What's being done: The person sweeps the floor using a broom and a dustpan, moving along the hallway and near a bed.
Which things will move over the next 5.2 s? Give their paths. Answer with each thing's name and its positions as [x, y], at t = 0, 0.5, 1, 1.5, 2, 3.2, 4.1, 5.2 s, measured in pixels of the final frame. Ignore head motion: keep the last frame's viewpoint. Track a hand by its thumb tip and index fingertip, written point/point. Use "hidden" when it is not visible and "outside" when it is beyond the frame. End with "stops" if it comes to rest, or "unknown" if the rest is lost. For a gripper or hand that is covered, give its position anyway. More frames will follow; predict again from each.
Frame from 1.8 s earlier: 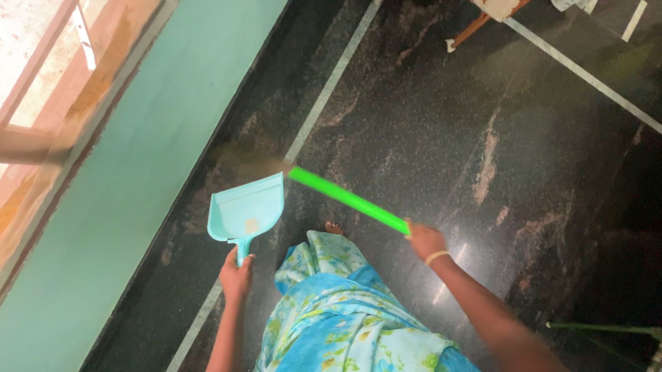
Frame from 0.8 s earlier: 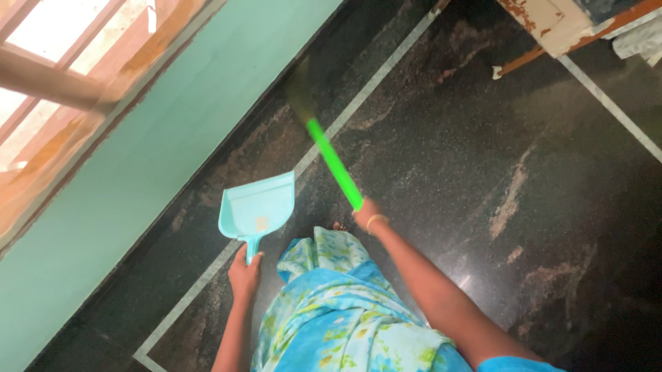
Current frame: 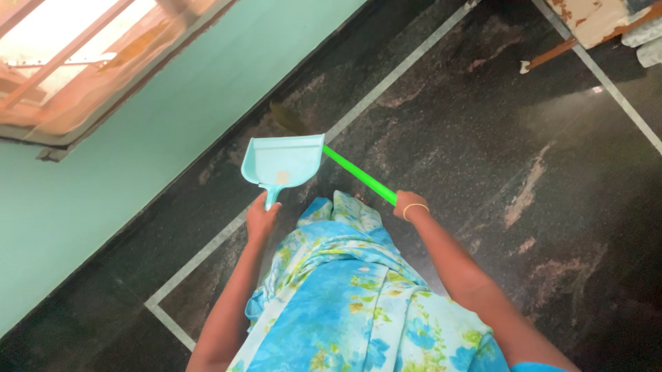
light blue plastic dustpan: [282, 164] [248, 187] [267, 219] [280, 267] [228, 304] [183, 329] [176, 343] [194, 329]
grass broom with green handle: [333, 155] [263, 218] [404, 212] [468, 307] [449, 298] [366, 313] [274, 286] [245, 319]
left hand: [278, 205]/[268, 192] [248, 228]/[240, 217] [265, 260]/[258, 248] [279, 311]/[271, 297] [234, 348]/[226, 334] outside/[182, 359] outside/[176, 371] outside/[188, 360]
right hand: [399, 209]/[401, 201] [347, 249]/[346, 242] [420, 303]/[429, 298] [465, 367]/outside [429, 330]/[437, 331] outside outside [321, 360]/[323, 354]

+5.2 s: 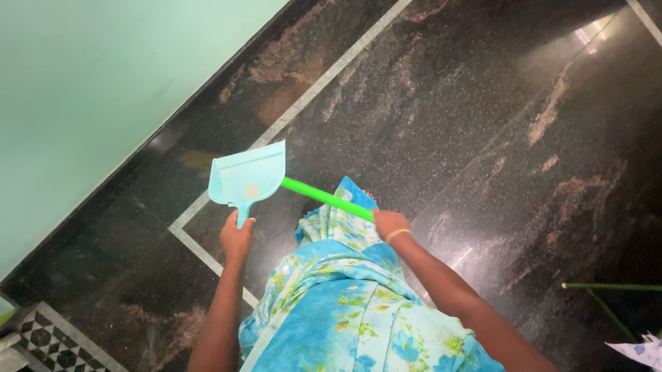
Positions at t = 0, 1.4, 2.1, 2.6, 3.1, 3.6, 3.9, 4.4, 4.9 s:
light blue plastic dustpan: [247, 178] [242, 178] [247, 165] [235, 179] [261, 195] [270, 219] [264, 236] [236, 253] [191, 265]
grass broom with green handle: [293, 185] [282, 177] [448, 168] [330, 165] [311, 171] [472, 196] [396, 192] [309, 175] [333, 107]
left hand: [251, 220]/[242, 211] [249, 220]/[241, 214] [249, 205]/[241, 197] [244, 221]/[233, 212] [272, 238]/[261, 228] [287, 261]/[277, 252] [286, 275]/[275, 265] [263, 289]/[253, 280] [221, 298]/[210, 289]
right hand: [374, 220]/[374, 217] [328, 193]/[330, 191] [435, 220]/[440, 237] [371, 244]/[375, 240] [396, 237]/[400, 230] [470, 243]/[476, 252] [427, 256]/[436, 251] [401, 235]/[407, 225] [365, 163]/[372, 169]

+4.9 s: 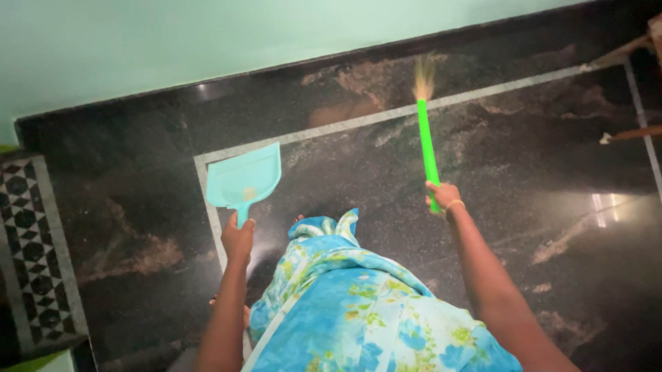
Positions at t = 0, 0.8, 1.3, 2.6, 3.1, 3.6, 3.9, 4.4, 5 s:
light blue plastic dustpan: [243, 180] [203, 153] [194, 170] [205, 189] [159, 232] [128, 242] [122, 248] [102, 257] [86, 286]
grass broom with green handle: [425, 124] [276, 126] [350, 138] [252, 147] [272, 161] [187, 189] [235, 137] [167, 184] [198, 140]
left hand: [251, 221]/[244, 210] [217, 196]/[210, 188] [212, 212]/[205, 203] [238, 219]/[234, 217] [198, 259]/[188, 257] [165, 267]/[158, 266] [157, 272]/[152, 271] [141, 282]/[134, 280] [129, 302]/[123, 301]
right hand: [424, 183]/[426, 191] [349, 205]/[353, 204] [365, 190]/[372, 196] [324, 161]/[331, 160] [333, 184]/[339, 184] [294, 176]/[296, 169] [290, 179]/[299, 175] [258, 180]/[263, 171] [253, 158]/[264, 152]

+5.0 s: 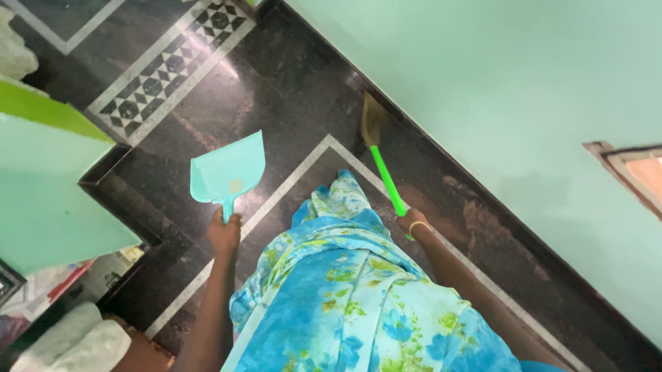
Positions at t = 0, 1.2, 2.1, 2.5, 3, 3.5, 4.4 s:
light blue plastic dustpan: [228, 173] [236, 115] [234, 132] [234, 139] [231, 145] [141, 188] [283, 94]
grass broom with green handle: [379, 161] [324, 25] [297, 30] [321, 66] [282, 75] [310, 141] [347, 92]
left hand: [237, 214]/[231, 206] [256, 148]/[241, 147] [261, 159]/[246, 161] [264, 166]/[248, 168] [261, 171]/[246, 172] [180, 208]/[173, 209] [295, 130]/[286, 126]
right hand: [396, 215]/[405, 218] [366, 75]/[372, 80] [361, 64]/[368, 61] [352, 108]/[360, 114] [373, 111]/[377, 110] [399, 124]/[399, 116] [431, 111]/[432, 107]

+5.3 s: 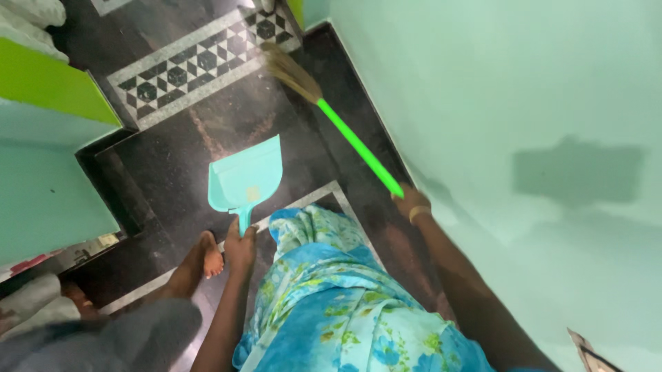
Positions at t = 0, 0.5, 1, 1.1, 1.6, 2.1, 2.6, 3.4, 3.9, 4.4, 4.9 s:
light blue plastic dustpan: [245, 179] [212, 203] [191, 206] [189, 210] [169, 213] [158, 224] [136, 221] [142, 218] [142, 216] [145, 236] [137, 255]
grass broom with green handle: [331, 115] [302, 166] [309, 150] [308, 172] [252, 162] [325, 157] [254, 146] [236, 107] [261, 218] [211, 117] [247, 229]
left hand: [254, 227]/[243, 216] [224, 248]/[215, 238] [205, 250]/[196, 241] [204, 251]/[190, 243] [185, 257]/[176, 248] [174, 266]/[171, 258] [157, 263]/[153, 256] [172, 255]/[169, 250] [174, 251]/[163, 248] [180, 265]/[174, 261] [178, 279]/[170, 276]
right hand: [393, 193]/[399, 191] [321, 235]/[325, 239] [338, 228]/[342, 234] [325, 236]/[328, 243] [328, 244]/[333, 244] [333, 221]/[335, 228] [331, 230]/[339, 227] [319, 151]/[328, 146] [335, 195]/[337, 191] [292, 163]/[306, 163] [320, 198]/[322, 196]

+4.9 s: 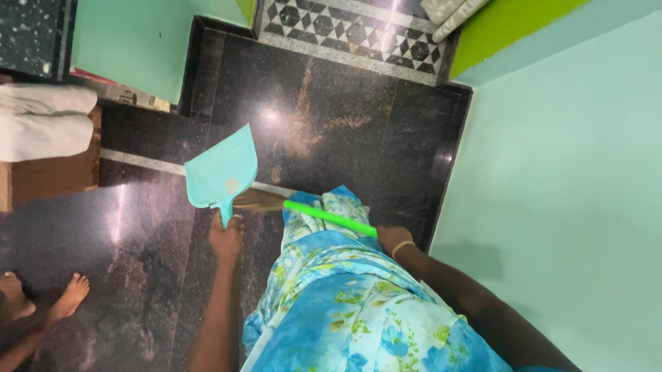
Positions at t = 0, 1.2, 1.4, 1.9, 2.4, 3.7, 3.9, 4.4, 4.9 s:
light blue plastic dustpan: [222, 172] [247, 188] [239, 187] [213, 179] [159, 186] [131, 173] [137, 153] [154, 93] [200, 44]
grass broom with green handle: [302, 209] [284, 209] [267, 134] [274, 196] [146, 151] [270, 104] [296, 99] [295, 67] [272, 31]
left hand: [237, 217]/[232, 208] [247, 232]/[241, 220] [241, 233]/[234, 220] [215, 231]/[208, 217] [174, 241]/[167, 229] [144, 225]/[139, 211] [149, 206]/[143, 191] [158, 149]/[154, 134] [188, 93]/[182, 80]
right hand: [379, 236]/[380, 234] [325, 230]/[330, 224] [323, 207]/[332, 204] [332, 252]/[340, 242] [211, 201]/[218, 200] [300, 159]/[315, 165] [321, 163]/[329, 174] [329, 138]/[338, 144] [314, 96]/[326, 103]

